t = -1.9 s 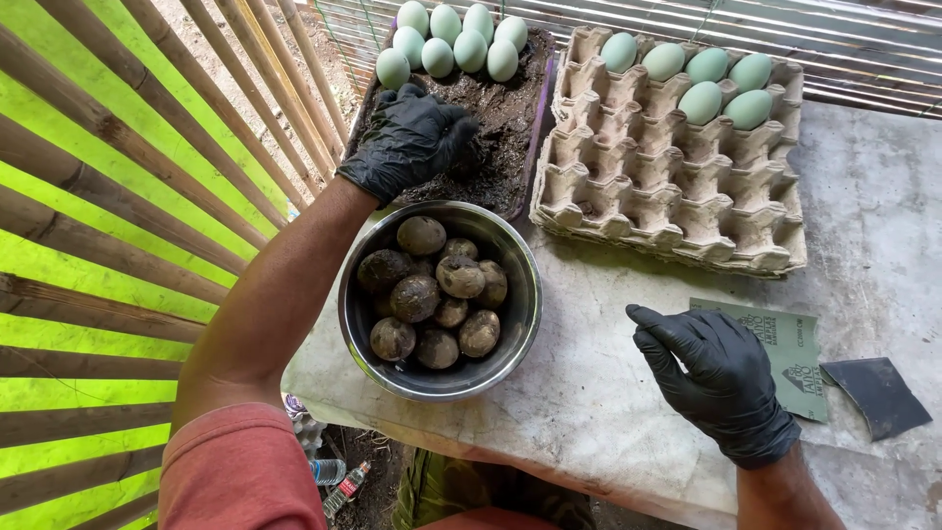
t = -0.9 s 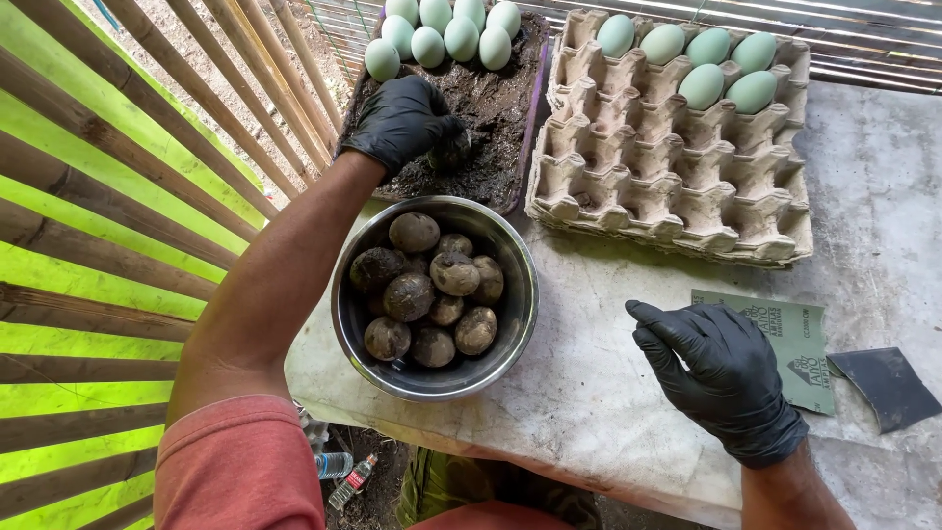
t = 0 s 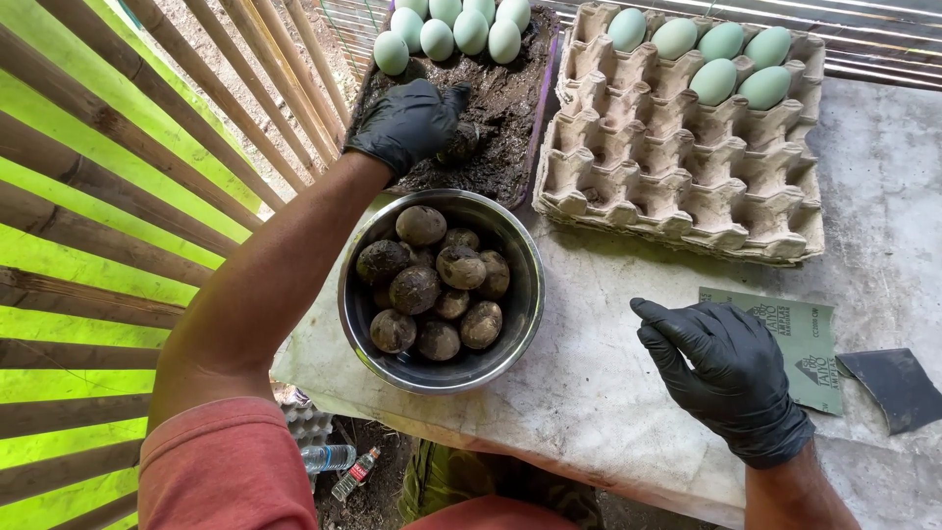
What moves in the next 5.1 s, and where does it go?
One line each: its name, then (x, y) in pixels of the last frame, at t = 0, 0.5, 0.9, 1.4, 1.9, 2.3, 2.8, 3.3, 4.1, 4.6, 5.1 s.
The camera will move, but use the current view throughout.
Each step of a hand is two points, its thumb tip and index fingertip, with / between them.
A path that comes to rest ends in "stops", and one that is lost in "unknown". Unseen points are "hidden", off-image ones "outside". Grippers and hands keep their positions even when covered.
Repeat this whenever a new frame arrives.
dark mud-coated egg: (458, 143) (459, 146) (460, 148) (464, 144) (468, 141) (467, 138) (465, 134) (455, 118) (447, 114) (440, 114) (477, 109)
left hand: (471, 89)/(443, 125) (493, 108)/(516, 83) (481, 122)/(501, 60) (485, 132)/(529, 115) (481, 150)/(444, 140) (469, 158)/(444, 133) (475, 155)/(441, 121) (452, 114)/(434, 111) (416, 109)/(451, 97) (430, 93)/(408, 76) (485, 77)/(487, 68)

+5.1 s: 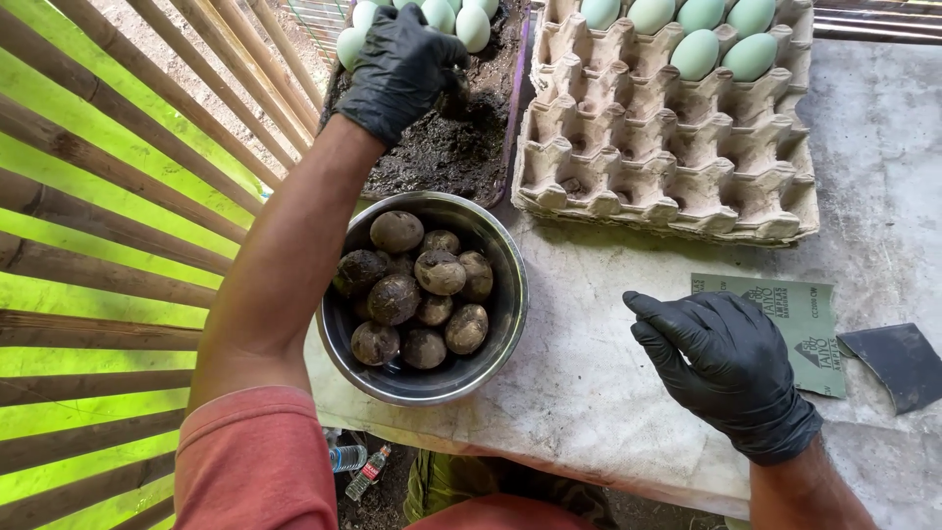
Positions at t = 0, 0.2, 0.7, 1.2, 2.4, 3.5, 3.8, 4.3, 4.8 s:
dark mud-coated egg: (450, 100) (466, 79) (424, 114) (427, 117) (377, 152) (400, 153) (407, 153) (418, 136) (416, 133)
left hand: (456, 65)/(456, 56) (477, 68)/(460, 39) (419, 96)/(425, 103) (418, 114)/(437, 113) (361, 161)/(357, 134) (433, 165)/(426, 170) (410, 145)/(405, 124) (397, 90)/(410, 73) (377, 101)/(398, 89)

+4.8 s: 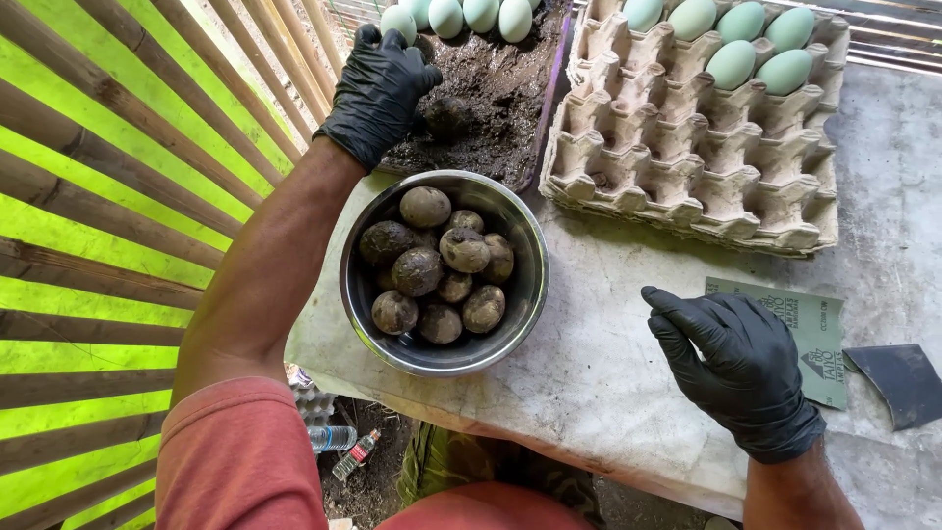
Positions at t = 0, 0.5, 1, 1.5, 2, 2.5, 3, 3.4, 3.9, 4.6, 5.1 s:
dark mud-coated egg: (446, 118) (466, 117) (479, 112) (508, 113) (495, 134) (469, 140) hidden hidden hidden (442, 132) (460, 134)
left hand: (411, 82)/(434, 72) (419, 57)/(453, 43) (452, 104)/(474, 15) (518, 83)/(520, 13) (519, 101)/(498, 116) (493, 127)/(461, 126) (468, 132)/(459, 125) (464, 125)/(459, 130) (464, 103)/(406, 126) (475, 54)/(424, 89) (490, 58)/(438, 93)

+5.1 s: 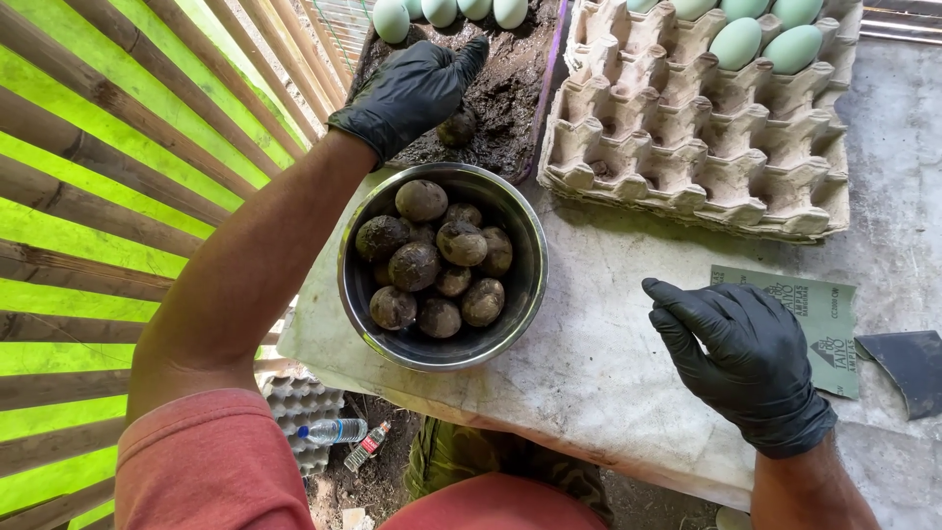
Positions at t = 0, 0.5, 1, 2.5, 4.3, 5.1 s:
dark mud-coated egg: (456, 127) hidden hidden (431, 170) (516, 285) (516, 285)
left hand: (485, 47)/(433, 86) (473, 126)/(439, 126) (464, 121)/(441, 113) (446, 194)/(432, 156) unknown

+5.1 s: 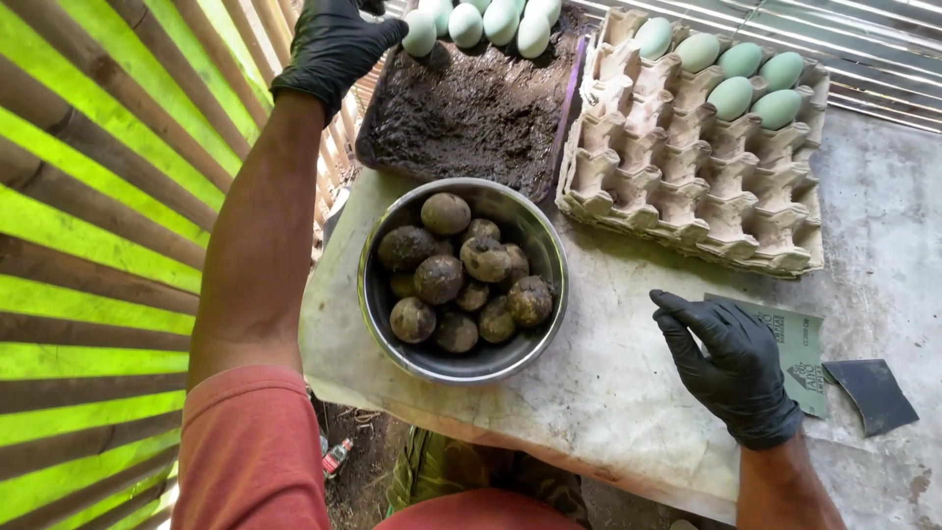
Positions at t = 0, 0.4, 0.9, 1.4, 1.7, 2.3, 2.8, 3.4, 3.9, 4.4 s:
pale green duck egg: (417, 32) (418, 33) (438, 81) (459, 95) (460, 81) (464, 88) (460, 82) (463, 83) (467, 95) (470, 102)
left hand: (409, 31)/(387, 8) (431, 48)/(411, 19) (441, 102)/(437, 45) (455, 105)/(465, 80) (453, 73)/(459, 58) (472, 96)/(465, 86) (455, 75)/(452, 59) (466, 85)/(456, 57) (478, 100)/(470, 84) (479, 93)/(462, 90)

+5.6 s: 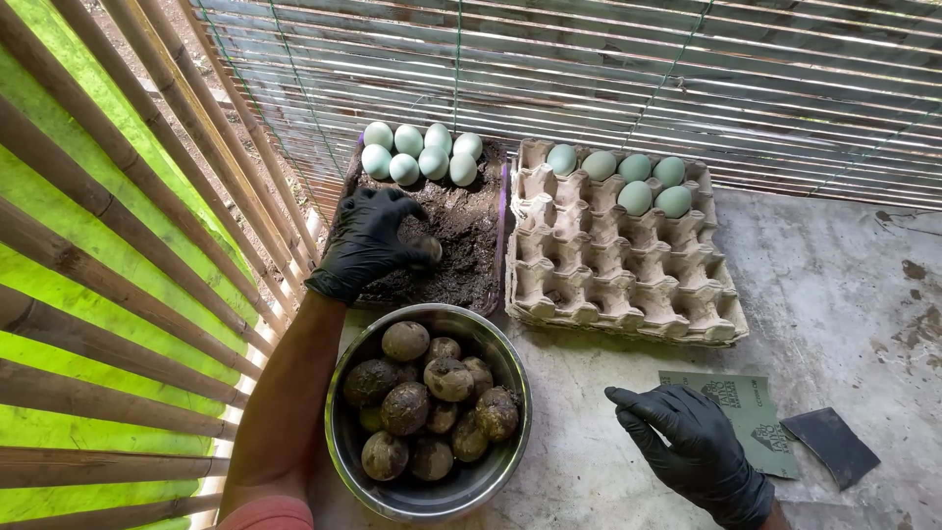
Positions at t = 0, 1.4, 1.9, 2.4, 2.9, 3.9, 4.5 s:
pale green duck egg: (422, 250) (410, 221) (410, 222) (417, 219) (437, 219) hidden (407, 238)
left hand: (436, 257)/(422, 217) (400, 201)/(389, 187) (374, 214)/(373, 196) (392, 212)/(387, 201) (429, 208)/(427, 203) (457, 206)/(421, 229) (416, 207)/(405, 233)

